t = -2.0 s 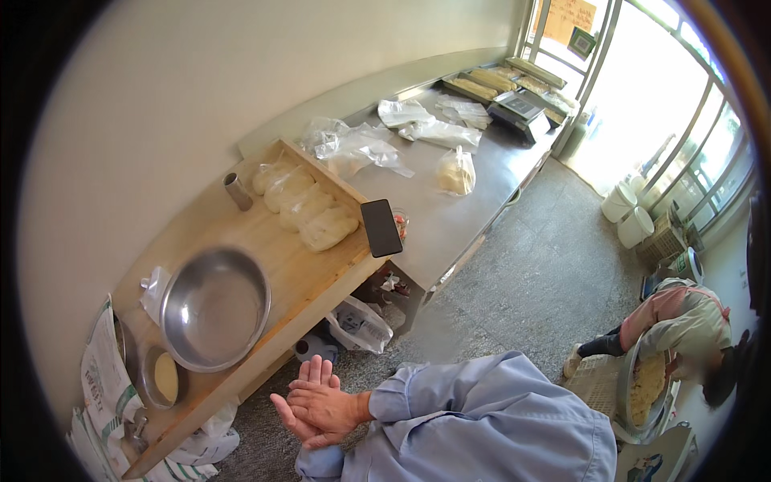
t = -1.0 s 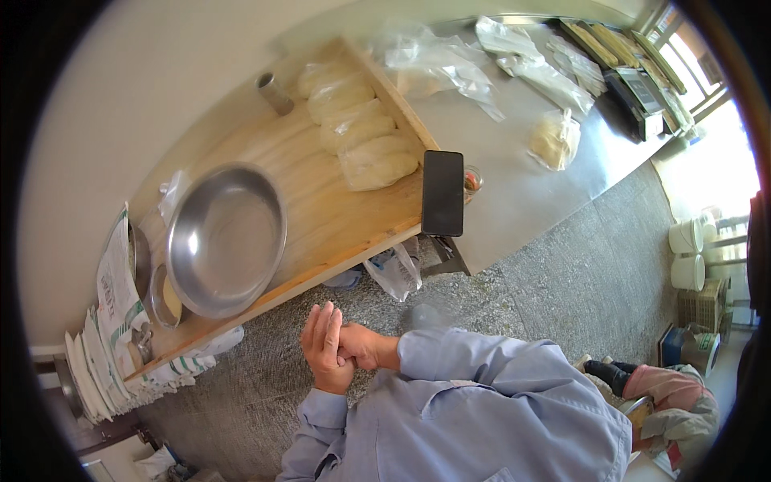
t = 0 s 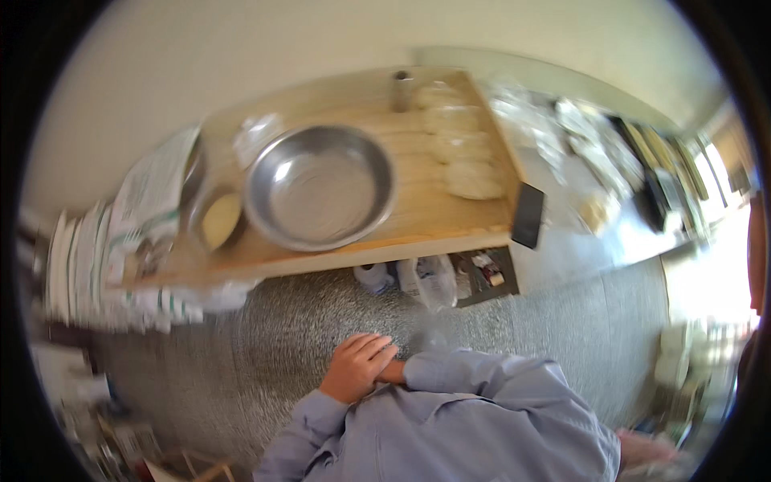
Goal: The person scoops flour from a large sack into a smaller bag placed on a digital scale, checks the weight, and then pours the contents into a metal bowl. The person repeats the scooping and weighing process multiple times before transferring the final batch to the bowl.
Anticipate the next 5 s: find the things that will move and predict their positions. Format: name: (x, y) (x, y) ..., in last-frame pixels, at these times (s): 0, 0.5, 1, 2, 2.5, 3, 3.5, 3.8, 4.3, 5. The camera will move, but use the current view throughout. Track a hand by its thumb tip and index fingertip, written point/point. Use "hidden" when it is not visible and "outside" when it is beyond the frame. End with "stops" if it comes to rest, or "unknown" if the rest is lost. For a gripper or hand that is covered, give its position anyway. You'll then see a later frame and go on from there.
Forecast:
left hand: (382, 366)/(395, 347) (368, 374)/(373, 351) (251, 415)/(241, 403) (143, 378)/(135, 371) (125, 377)/(124, 371) (94, 370)/(90, 366) (84, 376)/(80, 372) (85, 377)/(83, 377) (124, 406)/(128, 412) (100, 389)/(102, 391)
right hand: (364, 365)/(356, 355) (333, 370)/(322, 367) (233, 420)/(230, 419) (143, 396)/(149, 401) (114, 390)/(120, 395) (95, 380)/(97, 386) (94, 378)/(96, 380) (80, 371)/(82, 371) (76, 368)/(79, 368) (71, 365)/(73, 366)

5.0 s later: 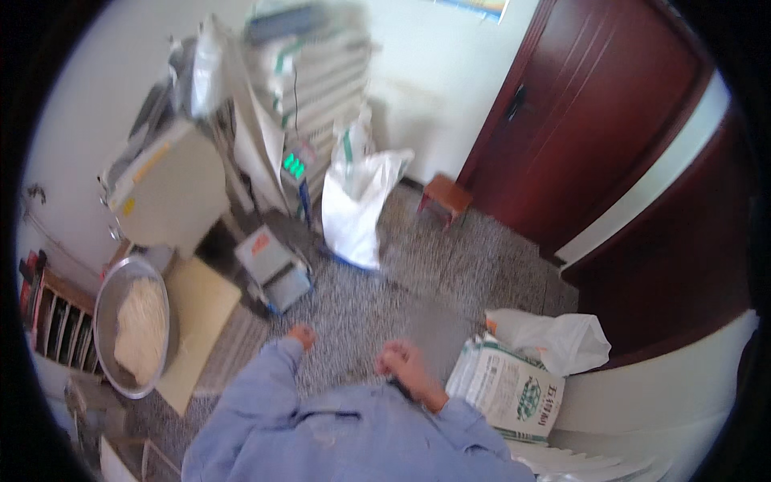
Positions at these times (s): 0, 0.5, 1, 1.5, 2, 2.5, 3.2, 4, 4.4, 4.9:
white woven flour bag with green stripe: (358, 207) (358, 207) (358, 207) (358, 207) (362, 214) (365, 196) (368, 186) (364, 191) stops
left hand: (313, 335)/(309, 335) (330, 308)/(328, 317) (355, 229)/(359, 251) (354, 219)/(367, 242) (366, 217)/(373, 225) (359, 191)/(362, 202) (357, 193)/(364, 203) (370, 184)/(372, 193) (386, 189)/(395, 199) (444, 230)/(453, 232)
right hand: (387, 355)/(384, 350) (433, 262)/(429, 262) (420, 174)/(418, 181) (425, 146)/(426, 150) (390, 174)/(386, 168) (369, 153)/(375, 155) (377, 143)/(379, 145) (378, 141)/(376, 142) (359, 133)/(347, 129) (402, 147)/(390, 147)

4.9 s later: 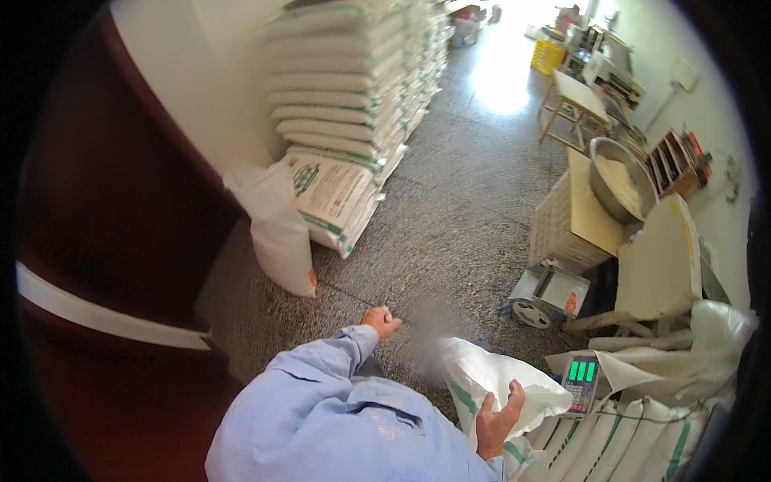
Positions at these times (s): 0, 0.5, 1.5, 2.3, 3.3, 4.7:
left hand: (400, 322)/(385, 324) (317, 295)/(310, 293) (400, 205)/(394, 207) (451, 144)/(448, 147) (456, 124)/(455, 128) (449, 11)/(442, 8)
right hand: (492, 398)/(513, 384) (379, 301)/(392, 278) (525, 186)/(532, 181) (522, 109)/(523, 105) (519, 65)/(516, 64) (478, 21)/(476, 22)

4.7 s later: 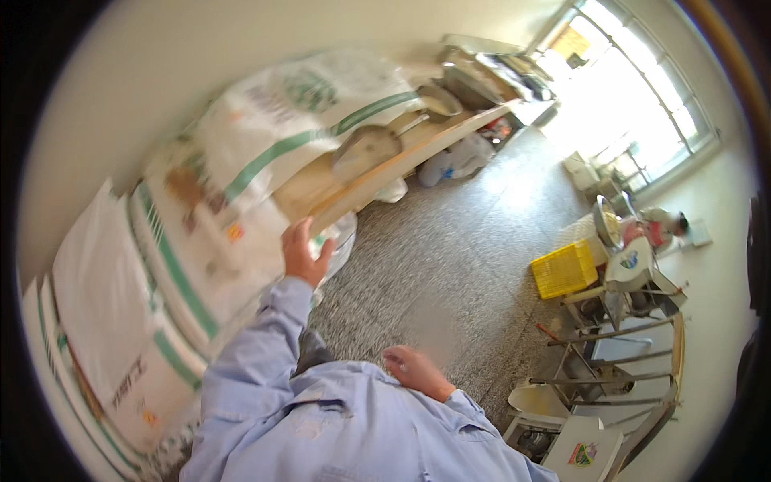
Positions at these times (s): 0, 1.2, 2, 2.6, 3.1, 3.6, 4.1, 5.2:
metal flour scoop: (367, 151) (367, 156) (233, 429) outside outside hidden hidden hidden
left hand: (329, 243)/(310, 220) (310, 196)/(287, 193) (321, 456)/(314, 470) outside/(409, 476) outside outside outside unknown
right hand: (389, 364)/(386, 355) (397, 138)/(402, 141) (265, 391)/(272, 390) outside outside unknown

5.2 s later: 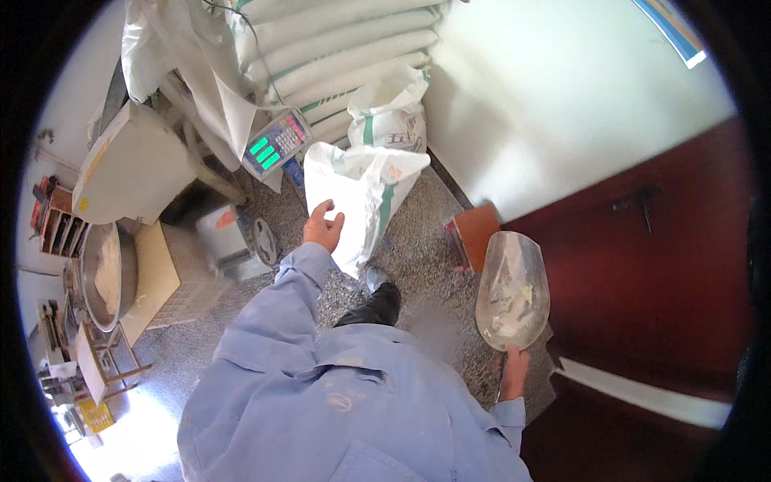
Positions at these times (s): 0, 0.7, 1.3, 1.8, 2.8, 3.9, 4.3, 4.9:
white woven flour bag with green stripe: (359, 199) (366, 201) (355, 247) (358, 257) (354, 245) (353, 240) (353, 238) (354, 228)
metal flour scoop: (512, 293) (433, 73) (405, 91) (386, 118) (386, 127) (408, 113) (419, 116) (419, 99)
left hand: (340, 216)/(328, 202) (381, 189)/(359, 183) (371, 291)/(373, 298) (385, 309)/(389, 319) (375, 289)/(383, 295) (373, 289)/(372, 295) (374, 287)/(373, 293) (369, 276)/(378, 288)
right hand: (511, 344)/(503, 348) (464, 84)/(477, 96) (420, 81)/(425, 83) (396, 105)/(399, 104) (403, 120)/(412, 120) (437, 109)/(446, 113) (448, 117)/(457, 122) (456, 101)/(462, 109)

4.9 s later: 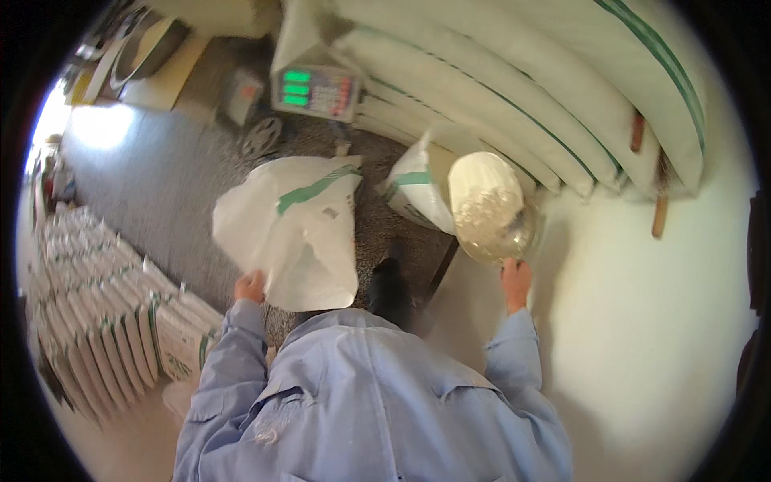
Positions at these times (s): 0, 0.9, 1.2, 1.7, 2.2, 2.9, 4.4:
white woven flour bag with green stripe: (293, 229) (212, 236) (209, 259) (219, 256) (224, 248) (197, 302) hidden
metal flour scoop: (492, 208) (329, 249) (325, 233) (309, 222) (336, 232) (196, 321) (181, 388)
left hand: (259, 272)/(260, 282) (262, 252)/(266, 256) (268, 253)/(269, 262) (266, 244)/(267, 253) (265, 261)/(264, 268) (234, 361)/(240, 357) (304, 422)/(308, 413)
right hand: (508, 259)/(504, 269) (383, 271)/(398, 279) (353, 232)/(375, 245) (328, 223)/(356, 219) (381, 241)/(412, 248) (223, 337)/(242, 344) (178, 384)/(176, 379)

